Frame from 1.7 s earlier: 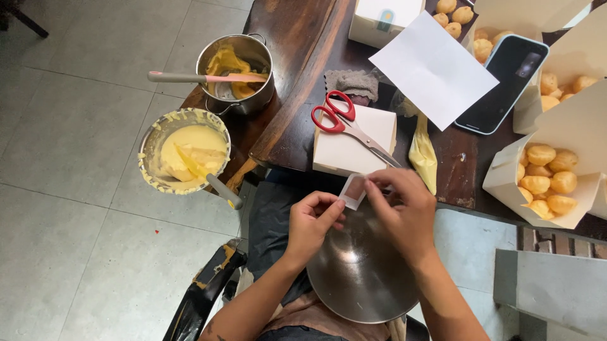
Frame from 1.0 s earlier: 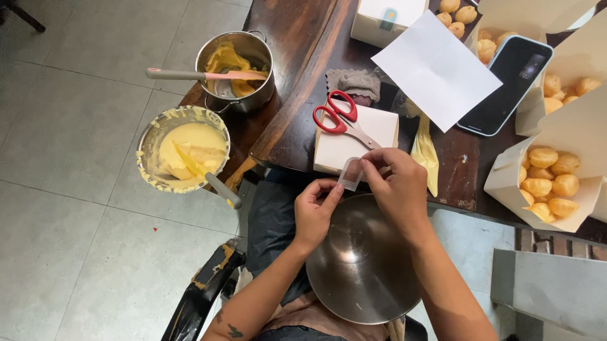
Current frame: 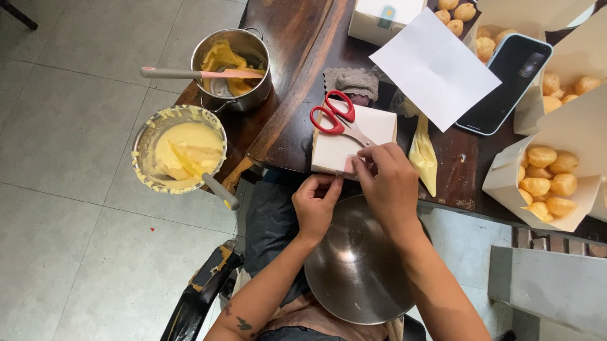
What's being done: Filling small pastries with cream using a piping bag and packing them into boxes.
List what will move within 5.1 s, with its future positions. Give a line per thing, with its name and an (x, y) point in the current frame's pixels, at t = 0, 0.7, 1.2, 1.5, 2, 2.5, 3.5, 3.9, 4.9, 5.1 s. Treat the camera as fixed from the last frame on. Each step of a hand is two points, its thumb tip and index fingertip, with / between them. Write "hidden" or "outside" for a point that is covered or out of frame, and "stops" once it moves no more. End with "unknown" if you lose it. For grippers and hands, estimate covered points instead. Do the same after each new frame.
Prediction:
red-handled scissors: (347, 128) (347, 128) (347, 128) (355, 133) (392, 165) (368, 137) (388, 150) (360, 137) (363, 128) (363, 128)
closed white box: (354, 139) (354, 139) (354, 139) (353, 144) (285, 146) outside outside stops
small pink sticker: (349, 166) (350, 167) (351, 167) (350, 166) (278, 170) outside outside stops
open white takeout box: (546, 177) (546, 177) (546, 177) (546, 177) (546, 177) (546, 177) (556, 172) (572, 192) (370, 271) (381, 275)
batch of golden pastries: (546, 182) (546, 182) (546, 182) (546, 182) (546, 182) (546, 182) (549, 178) (576, 199) (352, 217) (355, 223)
left hand: (341, 178)/(336, 184) (332, 179)/(323, 189) (345, 190)/(317, 153) (389, 180)/(335, 144) (318, 179)/(266, 160) (385, 2)/outside (377, 128)/(386, 105) (343, 126)/(343, 105) (308, 194)/(314, 174) (309, 202)/(316, 179)
right hand: (357, 159)/(361, 157) (344, 170)/(351, 154) (376, 156)/(384, 136) (378, 166)/(381, 154) (424, 204)/(418, 193) (369, 177)/(381, 160) (559, 219)/(552, 199) (570, 252)/(565, 224) (402, 298)/(421, 273) (413, 298)/(444, 280)

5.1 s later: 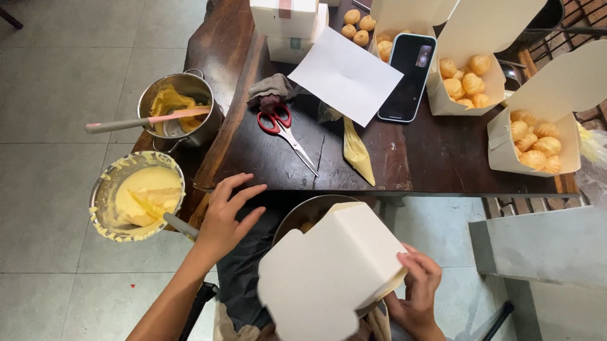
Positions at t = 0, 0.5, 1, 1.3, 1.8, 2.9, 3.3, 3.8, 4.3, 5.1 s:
red-handled scissors: (286, 135) (286, 135) (286, 135) (286, 135) (286, 135) (286, 135) (292, 137) (304, 141) (309, 163) (396, 257)
open white takeout box: (340, 263) (306, 193) (235, 155) (237, 139) (242, 133) stops
round golden pastry: hidden hidden hidden hidden (300, 265) (294, 254) (306, 273) (251, 235) (256, 214) (309, 228)
batch of golden pastries: (315, 222) (321, 235) stops
left hand: (262, 210)/(263, 187) (277, 272)/(267, 184) (247, 213)/(215, 172) (253, 200)/(204, 142) (242, 221)/(203, 197) (300, 261)/(303, 242) (313, 283)/(316, 265) (262, 241)/(244, 217) (265, 221)/(242, 187) (285, 226)/(292, 217)
right hand: (380, 281)/(399, 256) (341, 246)/(328, 223) (309, 266)/(309, 236) (318, 287)/(317, 260) (324, 288)/(320, 269) (318, 211)/(310, 198) (317, 168)/(322, 170) (321, 178)/(329, 174) (327, 205)/(330, 203) (342, 249)/(354, 239)

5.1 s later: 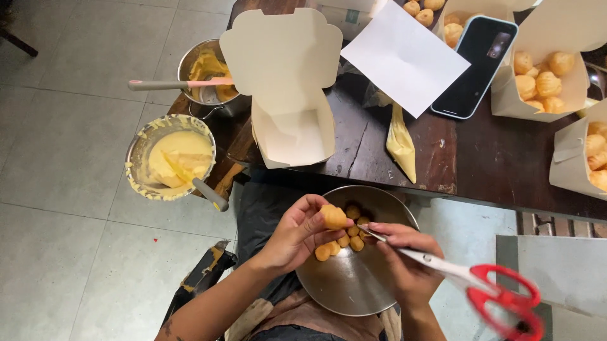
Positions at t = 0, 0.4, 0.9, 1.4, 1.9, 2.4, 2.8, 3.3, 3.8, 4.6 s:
red-handled scissors: (460, 275) (423, 297) (417, 293) (399, 287) (432, 288) outside outside outside hidden hidden
round golden pastry: (333, 217) (335, 221) (334, 230) (332, 231) (323, 230) (316, 250) (315, 254) (313, 260) (317, 260) (345, 245)
left hand: (321, 215)/(327, 206) (332, 230)/(334, 207) (337, 243)/(334, 216) (335, 245)/(336, 218) (339, 242)/(336, 217) (336, 262)/(335, 237) (336, 264)/(336, 239) (332, 268)/(331, 245) (333, 272)/(332, 247) (354, 257)/(353, 222)
right hand: (378, 248)/(395, 241) (357, 257)/(366, 252) (349, 254)/(357, 249) (341, 246)/(345, 242) (351, 250)/(358, 242) outside outside outside/(584, 176) unknown

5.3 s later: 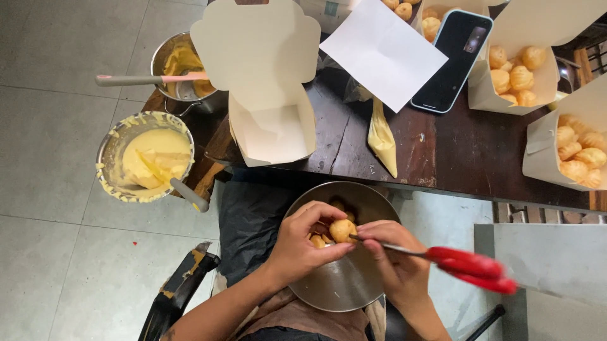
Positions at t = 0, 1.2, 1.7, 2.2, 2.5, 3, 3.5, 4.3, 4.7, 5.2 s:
red-handled scissors: (432, 256) (482, 157) (482, 139) stops
piping bag of cream: (381, 138) (381, 138) (381, 138) (365, 128) (387, 138) (589, 205) (539, 245) (496, 255) (487, 254) (484, 254)
white paper sheet: (384, 53) (384, 53) (384, 53) (384, 53) (391, 29) (393, 53) stops
round golden pastry: (342, 230) (315, 240) (314, 251) (314, 255) (312, 246) (353, 204) (396, 223) (397, 235) stops
left hand: (350, 247)/(344, 220) (322, 254)/(317, 232) (320, 265)/(314, 242) (320, 268)/(314, 246) (320, 258)/(314, 237) (360, 221)/(357, 191) (400, 248)/(401, 207) (400, 257)/(403, 223) stops
right hand: (362, 243)/(362, 237) (465, 178)/(468, 197) (361, 119)/(387, 120) (363, 101)/(354, 103) (388, 120)/(379, 110) outside outside/(571, 268) (549, 254)/(483, 270) (524, 246)/(471, 267) (508, 244)/(462, 264)

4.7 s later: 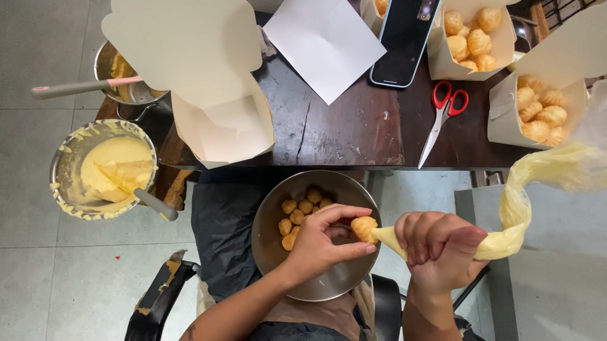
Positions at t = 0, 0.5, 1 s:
piping bag of cream: (451, 243) (449, 243) (460, 255)
right hand: (484, 234)/(437, 258) (469, 232)/(429, 255) (529, 266)/(465, 275)

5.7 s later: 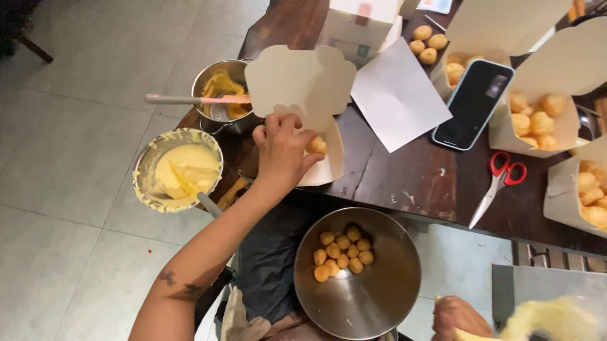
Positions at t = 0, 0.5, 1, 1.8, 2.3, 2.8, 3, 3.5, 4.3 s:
piping bag of cream: (493, 332) (333, 266) (183, 278) (169, 234) (174, 232) (172, 224) (179, 226) (176, 246) (146, 278)
round golden pastry: (317, 146) (304, 141) stops
left hand: (318, 158)/(312, 139) (340, 286)/(336, 250) (191, 290)/(189, 254) (151, 261)/(153, 228) (146, 245)/(158, 238) (123, 239)/(130, 242) (134, 240)/(144, 239) (122, 251)/(143, 236) (141, 280)/(155, 265)
right hand: (437, 314)/(438, 333) (312, 278)/(328, 277) (294, 217)/(252, 204) (197, 181)/(186, 190) (185, 179)/(185, 192) (208, 175)/(199, 191) (213, 174)/(203, 188) (201, 180)/(192, 194) (152, 202)/(136, 216)

